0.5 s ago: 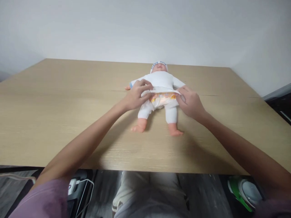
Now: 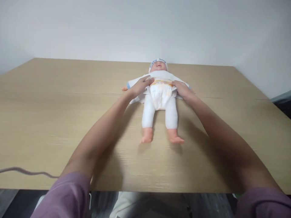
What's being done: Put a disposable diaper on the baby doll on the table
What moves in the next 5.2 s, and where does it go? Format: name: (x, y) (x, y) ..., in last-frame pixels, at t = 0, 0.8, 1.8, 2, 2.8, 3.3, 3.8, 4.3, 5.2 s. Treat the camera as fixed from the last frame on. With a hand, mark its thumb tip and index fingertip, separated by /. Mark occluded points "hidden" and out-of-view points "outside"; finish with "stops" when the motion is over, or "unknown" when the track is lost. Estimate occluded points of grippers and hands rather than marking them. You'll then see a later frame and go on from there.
white disposable diaper: (161, 94) (160, 111) (161, 115) (159, 114) (160, 114) (160, 114) (161, 112) (155, 113) (156, 115)
left hand: (156, 79)/(156, 79) (157, 87)/(154, 87) (178, 111)/(174, 101) (178, 111)/(174, 101) (179, 110)/(173, 101) (176, 109)/(172, 99) (159, 101)/(159, 93) (135, 114)/(130, 113) (142, 96)/(134, 104)
right hand: (170, 81)/(171, 86) (187, 108)/(189, 107) (193, 106)/(197, 113) (197, 100)/(198, 108) (186, 105)/(190, 112) (172, 100)/(173, 103) (176, 118)/(169, 101) (155, 101)/(154, 100) (145, 106)/(146, 93)

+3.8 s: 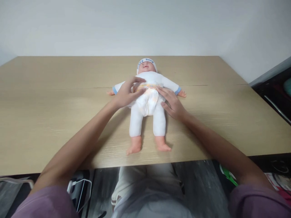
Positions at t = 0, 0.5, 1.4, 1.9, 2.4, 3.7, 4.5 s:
left hand: (145, 89)/(145, 82) (126, 104)/(122, 104) (129, 86)/(123, 94) (139, 84)/(135, 88) unknown
right hand: (161, 103)/(155, 89) (141, 88)/(140, 88) (134, 94)/(134, 83) (139, 87)/(136, 80) (147, 89)/(138, 83) (153, 117)/(152, 114) (157, 109)/(160, 109)

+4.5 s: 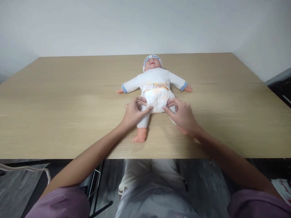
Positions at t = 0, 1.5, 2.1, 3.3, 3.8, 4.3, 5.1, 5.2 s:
baby doll in white outfit: (156, 88) (156, 88) (156, 86) outside outside outside outside outside
white disposable diaper: (157, 98) (160, 98) (160, 98) outside (182, 215) outside outside outside
right hand: (164, 107)/(168, 107) (179, 95)/(183, 84) (169, 83)/(173, 80) (182, 200)/(171, 186) (170, 189)/(164, 179) (163, 191)/(161, 191) (173, 198)/(169, 189) (174, 197)/(170, 188)

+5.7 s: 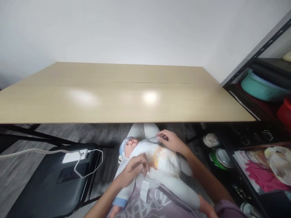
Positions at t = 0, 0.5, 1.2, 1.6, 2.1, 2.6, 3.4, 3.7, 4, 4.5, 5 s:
baby doll in white outfit: (156, 162) (154, 163) (152, 157) (147, 159) (147, 166) (148, 165) (148, 165) (148, 164) (145, 166) (146, 171) (146, 180)
white disposable diaper: (165, 162) (178, 168) (179, 175) (186, 178) (166, 149) (153, 131) (151, 129) stops
left hand: (143, 165)/(147, 172) (163, 159)/(164, 154) (184, 159)/(178, 151) (182, 159)/(176, 151) (186, 182)/(180, 165) (188, 191)/(180, 172) (187, 190)/(180, 170) (187, 189)/(179, 171) (185, 191)/(178, 170) (185, 197)/(174, 175) (121, 175)/(113, 172)
right hand: (158, 138)/(156, 137) (174, 155)/(176, 166) (178, 185)/(171, 178) (185, 184)/(183, 180) unknown

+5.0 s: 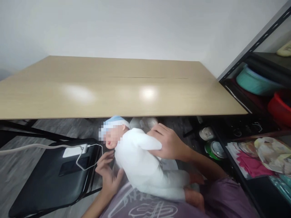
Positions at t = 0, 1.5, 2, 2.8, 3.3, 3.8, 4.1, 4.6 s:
baby doll in white outfit: (145, 167) (147, 98) (145, 78) (145, 74) (145, 73) stops
white disposable diaper: (148, 124) (148, 124) (148, 124) (148, 124) (148, 124) (148, 124) (148, 124) (153, 133)
left hand: (121, 165)/(113, 162) (130, 93)/(124, 94) (132, 77)/(125, 77) (125, 76)/(122, 72) (123, 78)/(121, 75) (124, 76)/(121, 74) (123, 77)/(119, 72) (143, 132)/(145, 131)
right hand: (147, 147)/(147, 139) (165, 96)/(169, 96) (158, 77)/(163, 78) (163, 78)/(166, 74) (164, 78)/(167, 75) (165, 79)/(167, 76) (165, 78)/(166, 77) (165, 115)/(164, 117)

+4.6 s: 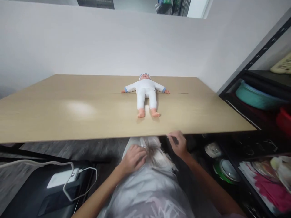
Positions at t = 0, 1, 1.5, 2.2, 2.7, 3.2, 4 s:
white disposable diaper: (156, 156) (158, 173) (152, 147) (152, 147) (151, 141) (150, 138) (149, 142)
left hand: (145, 156)/(147, 153) (160, 180)/(156, 162) (151, 156)/(150, 154) (152, 154)/(149, 153) (142, 142)/(140, 140) (137, 112)/(152, 108) (153, 100)/(155, 97)
right hand: (169, 135)/(167, 136) (168, 172)/(167, 164) (159, 154)/(158, 150) (151, 139)/(151, 127) (144, 136)/(144, 124) (143, 136)/(141, 125) (141, 134)/(140, 120)

